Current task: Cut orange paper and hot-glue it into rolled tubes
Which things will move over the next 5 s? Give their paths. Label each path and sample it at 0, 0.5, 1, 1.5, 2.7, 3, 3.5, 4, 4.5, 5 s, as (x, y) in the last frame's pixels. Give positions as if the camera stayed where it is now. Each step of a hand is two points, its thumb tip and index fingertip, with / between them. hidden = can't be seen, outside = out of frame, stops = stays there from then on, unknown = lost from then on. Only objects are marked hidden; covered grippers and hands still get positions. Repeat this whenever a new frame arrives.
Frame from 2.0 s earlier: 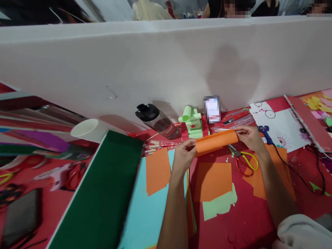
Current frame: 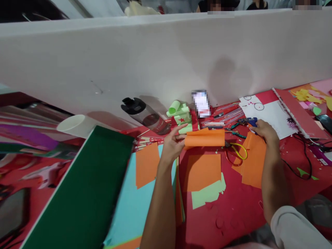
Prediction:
orange paper tube: (205, 139) (208, 136) (210, 137) (212, 138) (214, 139) (214, 139) (213, 138) (212, 138) (211, 136) (209, 135)
blue hot glue gun: (252, 122) (263, 101) (234, 121) (222, 128) (221, 129) (220, 129) (225, 128) (226, 127) (226, 126) (232, 125)
left hand: (191, 140)/(188, 124) (192, 139)/(189, 122) (191, 139)/(190, 122) (193, 139)/(194, 122) (196, 140)/(197, 124) (196, 140)/(198, 124) (194, 139)/(195, 124) (192, 138)/(194, 124) (191, 137)/(192, 124) (189, 137)/(190, 124)
right hand: (250, 128)/(254, 126) (260, 107)/(264, 100) (228, 126)/(228, 125) (217, 133)/(225, 132) (216, 133)/(228, 132) (215, 134)/(227, 133) (219, 133)/(229, 131) (220, 132)/(226, 129) (221, 131)/(226, 128) (227, 130)/(231, 127)

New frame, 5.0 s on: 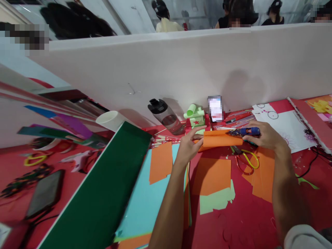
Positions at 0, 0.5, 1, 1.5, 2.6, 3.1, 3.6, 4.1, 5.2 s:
orange paper tube: (222, 140) (221, 139) (221, 138) (219, 138) (223, 139) (228, 142) (230, 142) (230, 142) (225, 139)
blue hot glue gun: (248, 131) (250, 129) (252, 129) (254, 128) (250, 128) (240, 131) (249, 128) (238, 131) (255, 129)
left hand: (204, 140)/(205, 127) (202, 140)/(204, 127) (202, 141)/(203, 127) (202, 139)/(202, 128) (205, 140)/(206, 128) (211, 143)/(214, 130) (212, 142)/(215, 130) (212, 143)/(215, 130) (208, 140)/(208, 129)
right hand: (242, 136)/(245, 134) (242, 134)/(247, 130) (244, 133)/(250, 130) (247, 132)/(251, 130) (244, 131)/(247, 129) (234, 135)/(242, 134) (242, 133)/(247, 130) (232, 136)/(241, 135) (250, 132)/(256, 132)

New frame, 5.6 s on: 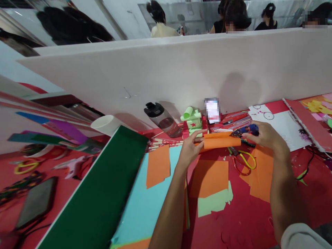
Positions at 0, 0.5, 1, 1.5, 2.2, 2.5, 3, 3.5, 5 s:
orange paper tube: (222, 141) (223, 141) (225, 143) (226, 143) (227, 144) (227, 144) (224, 141) (216, 138) (216, 137)
blue hot glue gun: (248, 130) (248, 130) (245, 130) (242, 131) (236, 133) (234, 134) (246, 124) (268, 113) (264, 129)
left hand: (205, 142)/(206, 131) (205, 143)/(207, 131) (207, 144)/(210, 132) (208, 144)/(212, 132) (209, 145)/(213, 132) (209, 145)/(213, 132) (206, 144)/(209, 131) (201, 142)/(201, 129) (203, 142)/(201, 130)
right hand: (243, 134)/(248, 131) (242, 134)/(247, 132) (238, 135)/(244, 133) (236, 135)/(240, 132) (231, 137)/(235, 134) (230, 138)/(235, 135) (240, 129)/(243, 130) (260, 123)/(266, 119) (236, 134)/(233, 132)

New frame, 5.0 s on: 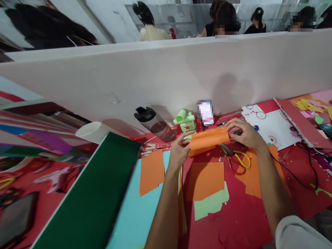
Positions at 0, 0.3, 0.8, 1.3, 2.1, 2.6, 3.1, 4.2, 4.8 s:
orange paper tube: (210, 139) (212, 138) (213, 136) (214, 137) (221, 142) (221, 142) (219, 148) (221, 148) (213, 140)
left hand: (197, 144)/(195, 133) (197, 143)/(196, 132) (193, 144)/(197, 132) (194, 144)/(197, 133) (201, 146)/(204, 140) (203, 146)/(205, 138) (213, 152)/(215, 144) (210, 153)/(218, 144) (204, 145)/(202, 144)
right hand: (229, 135)/(226, 133) (231, 132)/(230, 132) (231, 131)/(233, 130) (230, 130)/(235, 124) (227, 142)/(218, 130) (228, 141)/(220, 127) (225, 147)/(216, 135) (231, 146)/(222, 145) (228, 131)/(229, 133)

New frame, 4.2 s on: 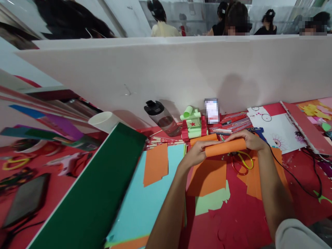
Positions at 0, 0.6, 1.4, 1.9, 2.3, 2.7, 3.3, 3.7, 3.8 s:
orange paper tube: (225, 147) (218, 138) (211, 143) (206, 153) stops
left hand: (214, 152)/(223, 143) (208, 143)/(206, 142) (196, 149)/(195, 148) (188, 158)/(189, 158) (196, 156)/(192, 150) (199, 159)/(197, 148) (196, 159)/(195, 151) stops
right hand: (236, 146)/(227, 144) (233, 131)/(234, 133) (228, 140)/(227, 139) (223, 146)/(222, 146) (218, 151)/(219, 144) unknown

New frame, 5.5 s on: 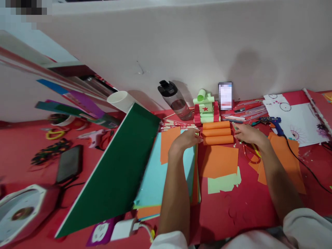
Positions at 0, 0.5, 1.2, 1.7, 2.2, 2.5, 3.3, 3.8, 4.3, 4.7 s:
orange paper sheet: (220, 161) (220, 161) (220, 161) (220, 161) (220, 161) (220, 161) (226, 165) (222, 142) (229, 131) (233, 122)
right hand: (235, 137)/(230, 129) (233, 140)/(227, 132) (232, 139)/(228, 133) (232, 138)/(227, 132) (232, 136)/(227, 130) (236, 131)/(231, 121) (235, 134)/(231, 125) (234, 138)/(236, 140) (235, 124)/(231, 120) (239, 118)/(238, 114)

